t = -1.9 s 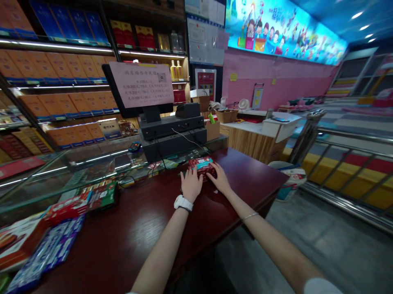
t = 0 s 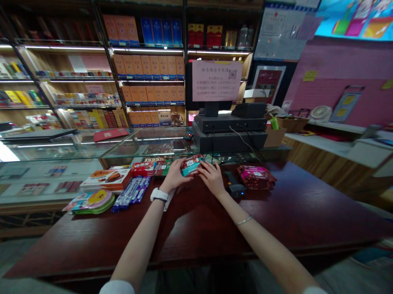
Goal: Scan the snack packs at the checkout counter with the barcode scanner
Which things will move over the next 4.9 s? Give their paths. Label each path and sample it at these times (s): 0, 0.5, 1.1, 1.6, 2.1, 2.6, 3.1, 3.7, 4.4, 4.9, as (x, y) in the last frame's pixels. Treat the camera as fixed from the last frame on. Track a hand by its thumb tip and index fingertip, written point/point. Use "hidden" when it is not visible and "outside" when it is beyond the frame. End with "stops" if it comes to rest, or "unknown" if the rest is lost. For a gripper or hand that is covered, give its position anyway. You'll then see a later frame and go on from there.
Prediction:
teal and brown snack pack: (191, 166) (194, 172) (194, 175) (196, 168) (195, 169) (197, 170) (193, 170) (192, 173) (196, 174) (195, 175)
left hand: (192, 178)/(187, 159) (191, 182)/(191, 168) (188, 183)/(190, 164) (190, 181)/(185, 164) (193, 181)/(186, 164) unknown
right hand: (201, 173)/(196, 169) (201, 179)/(200, 162) (202, 181)/(195, 165) (198, 179)/(206, 158) (196, 175)/(198, 174) (202, 176)/(198, 173) (201, 180)/(193, 173) (198, 176)/(198, 172) (201, 173)/(202, 171) (202, 172)/(204, 165)

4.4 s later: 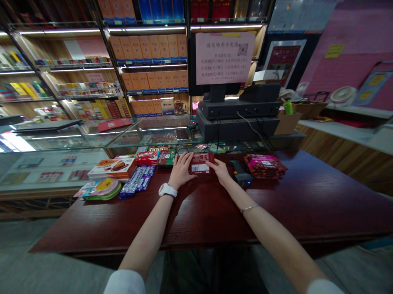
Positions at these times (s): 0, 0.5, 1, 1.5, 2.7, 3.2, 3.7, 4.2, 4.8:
black handheld barcode scanner: (243, 177) (243, 177) (240, 178) (234, 180) (211, 170) (212, 172) (211, 173) (213, 177) (224, 178)
right hand: (206, 162)/(206, 159) (206, 161)/(208, 154) (238, 172)/(234, 162) (233, 181)/(230, 172) (218, 176)/(212, 169) (217, 182)/(217, 174) (216, 183)/(217, 177) (225, 180)/(215, 172) (235, 176)/(221, 171)

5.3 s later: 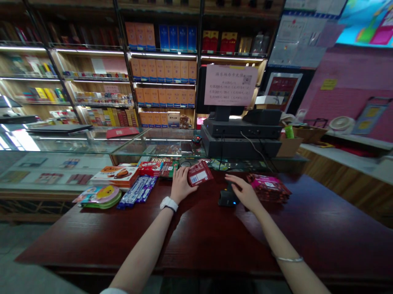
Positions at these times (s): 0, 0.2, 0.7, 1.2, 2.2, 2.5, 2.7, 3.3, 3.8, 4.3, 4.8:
teal and brown snack pack: (199, 173) (198, 171) (192, 173) (195, 178) (197, 184) (197, 185) (195, 184) (200, 179) (192, 181) (191, 181) (174, 167)
left hand: (196, 186)/(191, 168) (197, 184)/(189, 167) (191, 187)/(183, 170) (195, 191)/(189, 173) (193, 180)/(193, 181) (193, 179)/(191, 182) (189, 177)/(188, 180) (194, 181)/(190, 176) (185, 174)/(178, 172) (193, 190)/(183, 173) (173, 178)/(168, 161)
right hand: (233, 185)/(224, 178) (217, 186)/(211, 175) (210, 184)/(201, 171) (209, 186)/(200, 177) (205, 181)/(203, 178) (205, 182)/(205, 172) (199, 191)/(202, 172) (198, 189)/(207, 171) (193, 197)/(196, 177) (198, 191)/(195, 181) (181, 178)/(178, 170)

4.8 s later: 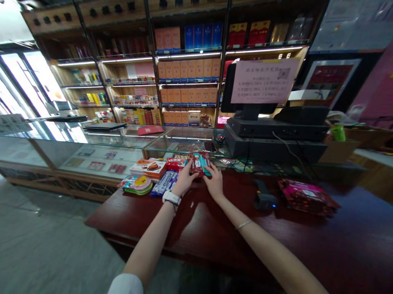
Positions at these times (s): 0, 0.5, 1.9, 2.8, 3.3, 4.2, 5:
teal and brown snack pack: (201, 163) (194, 164) stops
left hand: (198, 174)/(194, 158) (191, 170)/(189, 160) (189, 175)/(195, 170) (193, 180)/(196, 169) (210, 189)/(214, 178) (290, 210)/(297, 197) (296, 207)/(297, 189)
right hand: (205, 175)/(203, 167) (197, 173)/(196, 167) (199, 177)/(196, 168) (201, 183)/(199, 169) (219, 182)/(216, 169) (311, 205)/(312, 192) (309, 203)/(314, 192)

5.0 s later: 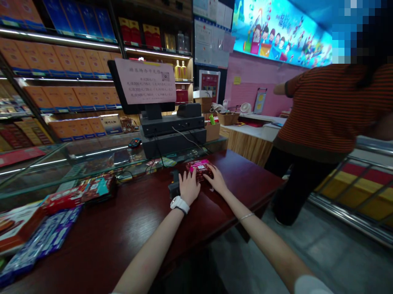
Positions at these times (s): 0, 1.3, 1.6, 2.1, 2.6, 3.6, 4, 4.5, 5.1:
pink and brown snack pack: (199, 167) (159, 169) (138, 172) (136, 178) (141, 182) (137, 188) (138, 190) stops
left hand: (196, 183)/(195, 169) (153, 182)/(153, 175) (133, 187)/(133, 182) (129, 192)/(130, 186) (130, 191)/(132, 185) (122, 194)/(128, 189) (131, 194)/(134, 192) (142, 202)/(134, 193) (135, 207)/(136, 194)
right hand: (205, 174)/(206, 165) (168, 175)/(166, 170) (148, 180)/(145, 175) (147, 187)/(145, 181) (154, 183)/(146, 180) (146, 192)/(141, 191) (142, 197)/(138, 198) (142, 198)/(138, 200) (153, 194)/(144, 175)

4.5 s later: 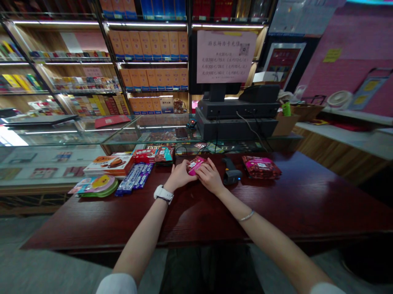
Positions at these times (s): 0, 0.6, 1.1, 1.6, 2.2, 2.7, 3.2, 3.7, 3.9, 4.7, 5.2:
pink and brown snack pack: (196, 166) (198, 167) (198, 167) (197, 166) (198, 166) (198, 168) (200, 169) (198, 165) (194, 168) (197, 172) (196, 176)
left hand: (197, 177)/(191, 166) (192, 178)/(195, 168) (193, 177)/(197, 167) (193, 175)/(196, 168) (195, 177)/(195, 168) (188, 171)/(193, 157) (202, 178)/(199, 156) (194, 176)/(198, 163) (192, 174)/(194, 165) (192, 181)/(189, 175) (194, 191)/(192, 169)
right hand: (198, 173)/(194, 173) (206, 173)/(203, 153) (205, 173)/(200, 155) (202, 174)/(200, 154) (197, 183)/(205, 151) (202, 177)/(196, 158) (200, 177)/(197, 158) (199, 179)/(189, 164) (198, 177)/(191, 162) (202, 181)/(202, 174) (198, 189)/(197, 170)

